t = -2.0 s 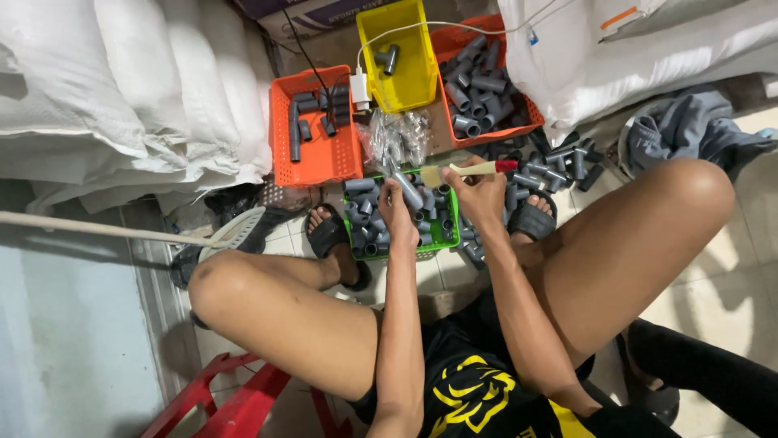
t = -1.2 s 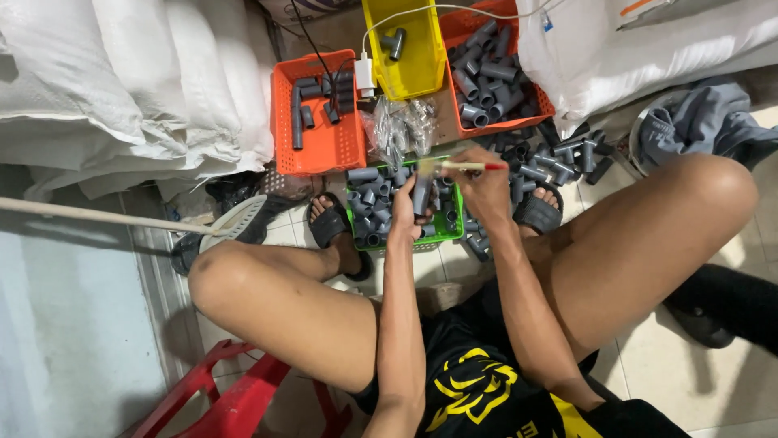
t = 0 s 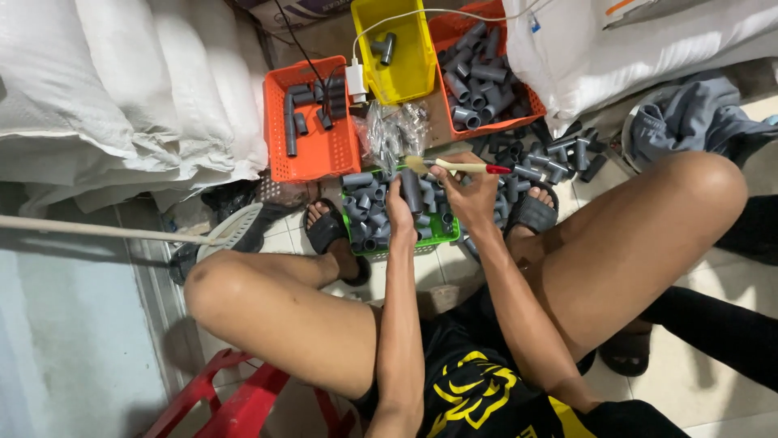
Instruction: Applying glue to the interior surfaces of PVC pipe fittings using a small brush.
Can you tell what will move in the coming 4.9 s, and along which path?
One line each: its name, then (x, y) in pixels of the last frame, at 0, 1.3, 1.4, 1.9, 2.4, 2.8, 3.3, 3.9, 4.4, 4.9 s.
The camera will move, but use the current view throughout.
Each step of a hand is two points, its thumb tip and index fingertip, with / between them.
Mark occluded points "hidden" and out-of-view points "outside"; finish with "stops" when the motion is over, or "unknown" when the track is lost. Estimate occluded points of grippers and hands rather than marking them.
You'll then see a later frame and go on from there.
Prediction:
small brush with red-tipped wooden handle: (457, 165) (456, 165) (452, 170) (476, 156) (466, 161) (464, 160) (483, 157) (460, 172) stops
gray PVC tee fitting: (412, 190) (414, 191) (411, 187) (413, 185) (401, 184) (412, 188) (402, 174) (391, 175) (418, 182) (397, 184)
left hand: (401, 175)/(417, 178) (405, 170)/(413, 166) (400, 171)/(411, 166) (393, 173)/(399, 165) (379, 174)/(385, 168) (401, 172)/(407, 166) (408, 173)/(391, 163) (397, 166)/(383, 163) (397, 172)/(408, 166) (400, 169)/(401, 173)
right hand: (427, 167)/(433, 164) (430, 174)/(440, 169) (429, 179)/(435, 173) (448, 154)/(455, 156) (439, 166)/(448, 165) (439, 166)/(447, 168) (458, 156)/(467, 159) (430, 178)/(440, 171) (436, 168)/(441, 166) (430, 168)/(440, 167)

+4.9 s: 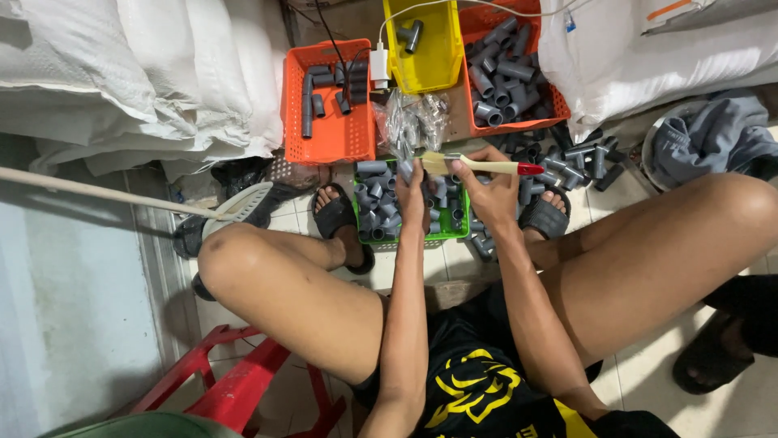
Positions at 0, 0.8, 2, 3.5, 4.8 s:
small brush with red-tipped wooden handle: (481, 165) (474, 170) (483, 164) (465, 175) (473, 172)
left hand: (418, 159)/(419, 163) (411, 163)/(425, 162) (437, 159)/(415, 160) (412, 158)/(419, 167) (396, 163)/(402, 166)
right hand: (453, 160)/(463, 160) (447, 179)/(456, 175) (453, 166)/(467, 167) (439, 179)/(447, 171) (445, 172)/(456, 169)

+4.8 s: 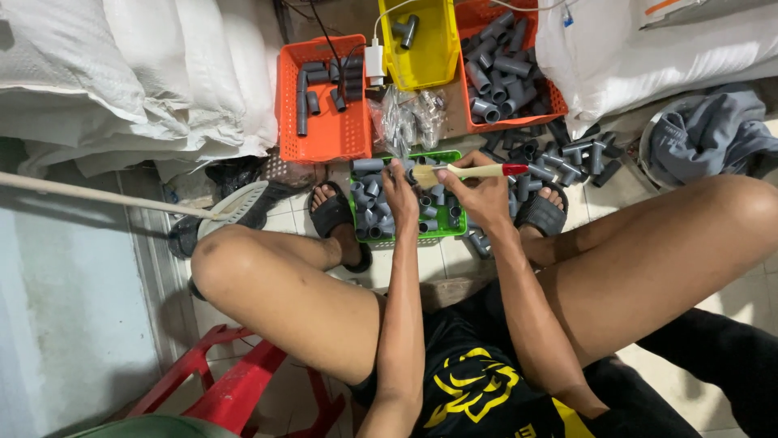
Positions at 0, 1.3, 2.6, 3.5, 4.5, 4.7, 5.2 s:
small brush with red-tipped wooden handle: (469, 172) (445, 181) (460, 175) (466, 170) (453, 176) (447, 184) (472, 163)
gray PVC tee fitting: (405, 176) (400, 172) (407, 173) (409, 173) (423, 178) (421, 164) (432, 175)
left hand: (391, 163)/(398, 165) (393, 156)/(396, 152) (395, 162)/(409, 157) (413, 163)/(406, 164) (407, 163)/(416, 162) (410, 158)/(411, 155) (421, 160)/(427, 159)
right hand: (441, 172)/(452, 168) (422, 184)/(431, 179) (437, 169)/(448, 169) (445, 166)/(457, 165) (431, 175)/(441, 171) (426, 194)/(432, 188) (454, 154)/(461, 154)

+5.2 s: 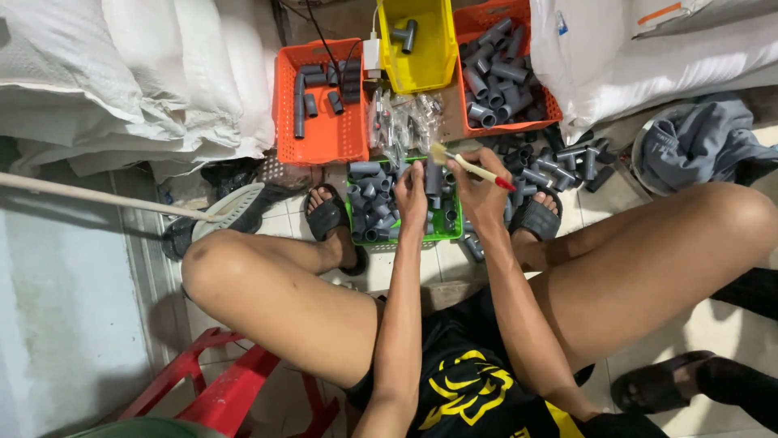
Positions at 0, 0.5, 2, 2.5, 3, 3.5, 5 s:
small brush with red-tipped wooden handle: (472, 168) (470, 168) (471, 169) (491, 163) (470, 170) stops
gray PVC tee fitting: (430, 179) (411, 162) (411, 166) (413, 170) (400, 173) (399, 174) (410, 175)
left hand: (420, 163)/(426, 163) (413, 157)/(405, 159) (419, 156)/(410, 154) (430, 164)/(427, 162) (396, 162)/(397, 161) (406, 164)/(414, 174) (413, 160)/(420, 161)
right hand: (454, 158)/(461, 159) (443, 170)/(449, 168) (444, 167)/(457, 164) (467, 154)/(473, 163) (442, 171)/(453, 169) (454, 169)/(459, 167) (441, 172)/(444, 160)

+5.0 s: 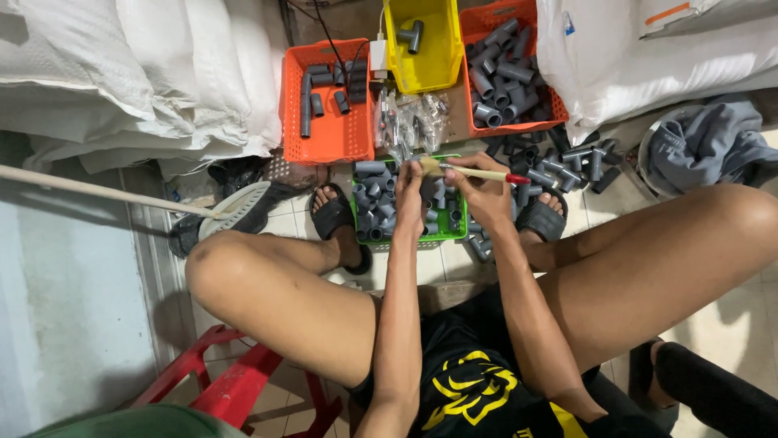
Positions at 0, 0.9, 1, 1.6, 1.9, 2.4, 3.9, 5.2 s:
small brush with red-tipped wooden handle: (474, 173) (472, 172) (480, 172) (456, 171) (460, 165) (525, 126) (478, 217) (480, 206)
gray PVC tee fitting: (413, 174) (411, 173) (412, 174) (419, 168) (428, 170) (493, 115) (494, 86) (494, 86)
left hand: (416, 159)/(424, 160) (399, 165)/(406, 160) (399, 164)/(403, 159) (417, 162)/(400, 155) (426, 166)/(420, 152) (401, 170)/(404, 164) (422, 176)/(419, 173) (429, 183)/(427, 178)
right hand: (445, 171)/(447, 158) (447, 168)/(451, 159) (456, 165)/(460, 158) (439, 173)/(435, 174) (428, 176)/(442, 169) (497, 120)/(501, 124) (490, 216)/(490, 212) (479, 211)/(491, 203)

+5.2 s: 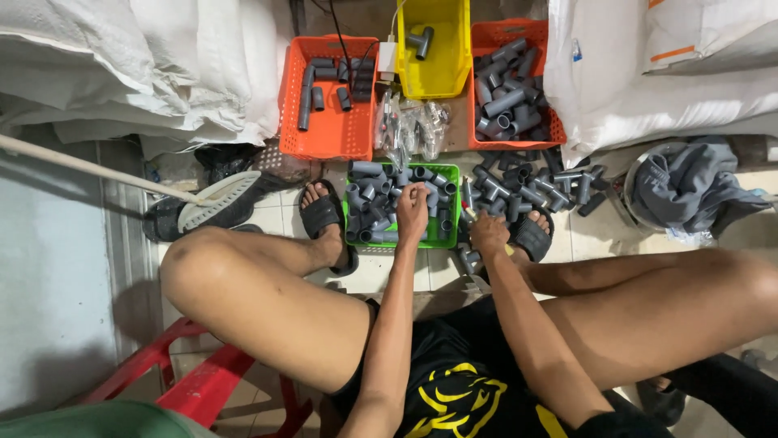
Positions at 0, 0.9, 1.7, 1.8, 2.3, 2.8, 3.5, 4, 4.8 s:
small brush with red-tipped wooden handle: (470, 218) (479, 175) (457, 186) (458, 184) (483, 180) (473, 179) (454, 195) (461, 193) (483, 176)
gray PVC tee fitting: hidden (407, 179) (423, 183) (423, 186) (417, 182) (424, 186) (411, 178) (414, 173) (423, 183)
left hand: (427, 191)/(425, 185) (411, 178)/(416, 179) (421, 174)/(414, 164) (422, 180)/(418, 166) (425, 171)/(417, 171) (411, 174)/(421, 181) (395, 171)/(407, 175) (394, 163)/(406, 166) (410, 172)/(416, 181)
right hand: (469, 223)/(481, 216) (479, 161)/(460, 148) (444, 184)/(442, 176) (443, 184)/(443, 178) (474, 171)/(470, 170) (458, 176)/(457, 170) (439, 199)/(435, 198) (448, 197)/(444, 199) (472, 169)/(471, 167)

